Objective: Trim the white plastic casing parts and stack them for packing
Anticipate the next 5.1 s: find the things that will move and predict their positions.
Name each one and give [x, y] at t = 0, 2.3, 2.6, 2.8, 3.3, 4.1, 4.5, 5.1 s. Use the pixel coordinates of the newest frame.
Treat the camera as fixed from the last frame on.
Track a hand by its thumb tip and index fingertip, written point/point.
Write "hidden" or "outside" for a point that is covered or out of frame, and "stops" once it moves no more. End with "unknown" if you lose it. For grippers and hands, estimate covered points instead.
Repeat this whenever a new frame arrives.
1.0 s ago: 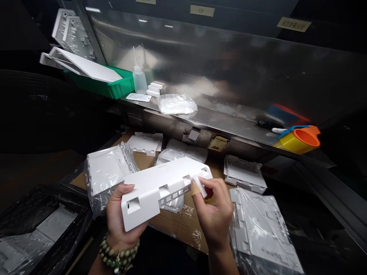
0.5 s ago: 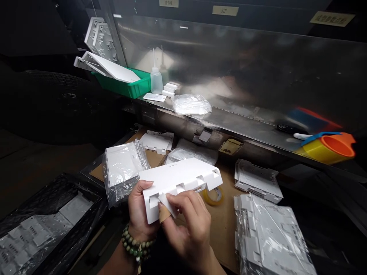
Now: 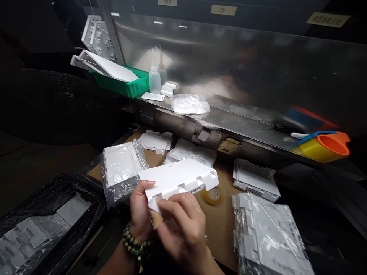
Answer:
white plastic casing panel: [178, 181] [179, 185] [180, 187] [183, 192] [189, 193] [186, 188] [184, 180] [178, 177]
small white wiping pad: [155, 205] [234, 188] [233, 188] [235, 190] [242, 191] [236, 199] [222, 198] [198, 198]
right hand: [160, 210]/[160, 204] [236, 189]/[230, 184] [236, 189]/[229, 187] [237, 191]/[231, 188] [247, 189]/[235, 192] [240, 196]/[234, 193] [173, 218]/[169, 208] [201, 203]/[199, 197]

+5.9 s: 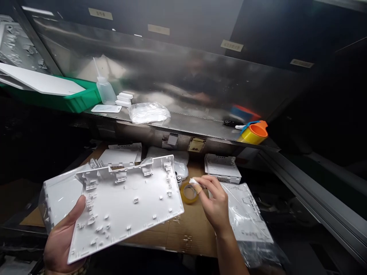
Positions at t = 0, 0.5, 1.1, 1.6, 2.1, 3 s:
white plastic casing panel: [127, 206] [135, 220] [144, 226] [143, 224] [145, 212] [210, 213]
small white wiping pad: [193, 183] [187, 175] [155, 197] [176, 181] hidden hidden
left hand: [83, 195]/[109, 175] [90, 213]/[99, 197] [145, 210]/[147, 190] [137, 211]/[132, 190] [94, 204]/[129, 196] [148, 212]/[148, 207]
right hand: [195, 184]/[192, 179] [193, 176]/[190, 171] [161, 200]/[157, 193] [177, 185]/[177, 181] [185, 194]/[186, 191] [230, 222]/[223, 217]

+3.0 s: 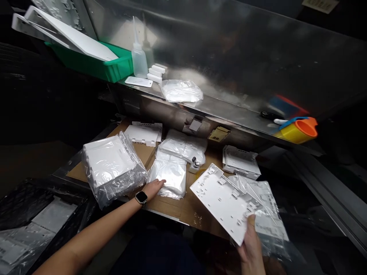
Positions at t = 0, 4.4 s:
right hand: [250, 214]/[239, 208] [164, 195]/[157, 198]

